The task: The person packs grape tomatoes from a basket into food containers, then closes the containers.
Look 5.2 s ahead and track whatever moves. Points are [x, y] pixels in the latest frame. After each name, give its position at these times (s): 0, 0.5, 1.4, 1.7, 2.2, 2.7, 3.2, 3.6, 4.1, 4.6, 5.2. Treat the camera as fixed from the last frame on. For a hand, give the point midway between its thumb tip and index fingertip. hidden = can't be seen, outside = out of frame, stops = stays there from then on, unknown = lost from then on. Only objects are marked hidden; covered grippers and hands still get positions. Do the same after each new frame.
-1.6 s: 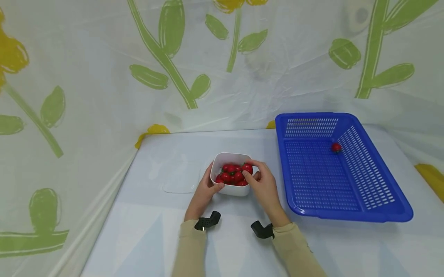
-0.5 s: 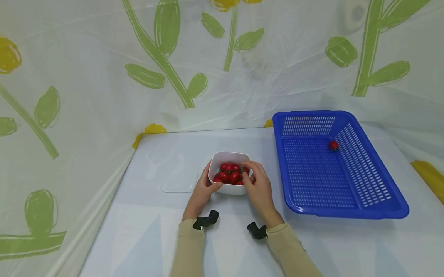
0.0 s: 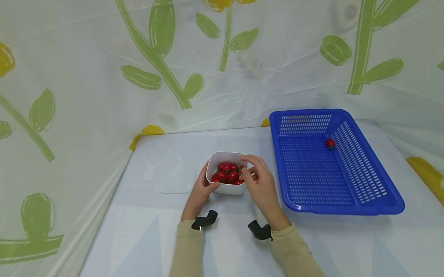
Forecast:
red grape tomato: [330, 143] [330, 143] [330, 143] [330, 143] [330, 143] [329, 144] [323, 148] [321, 150] [318, 149] [308, 144] [285, 144]
right hand: [240, 164] [249, 159] [301, 137] [319, 134] [329, 136] [326, 143] [322, 150] [319, 152] [317, 151] [306, 146] [283, 146]

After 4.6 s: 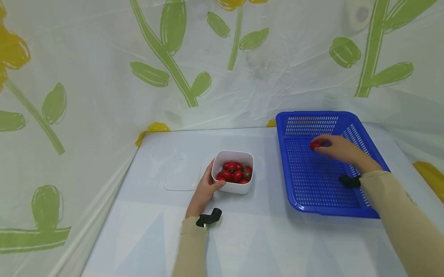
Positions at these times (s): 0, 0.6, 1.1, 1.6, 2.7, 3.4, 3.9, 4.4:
red grape tomato: [316, 145] [293, 144] [265, 154] [249, 156] [243, 162] [239, 163] stops
left hand: [219, 170] [219, 170] [219, 170] [219, 170] [218, 170] [185, 160] [164, 168] [165, 171]
right hand: [313, 147] [290, 146] [263, 153] [247, 156] [242, 163] [236, 164] [201, 191] [198, 193]

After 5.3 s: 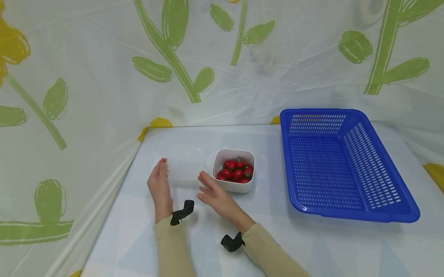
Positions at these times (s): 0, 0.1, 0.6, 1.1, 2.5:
clear plastic lid: [186, 169] [187, 167] [194, 150] [213, 151] [233, 166]
left hand: [161, 161] [161, 159] [167, 150] [187, 149] [215, 157]
right hand: [197, 184] [198, 183] [215, 170] [238, 157] [250, 159]

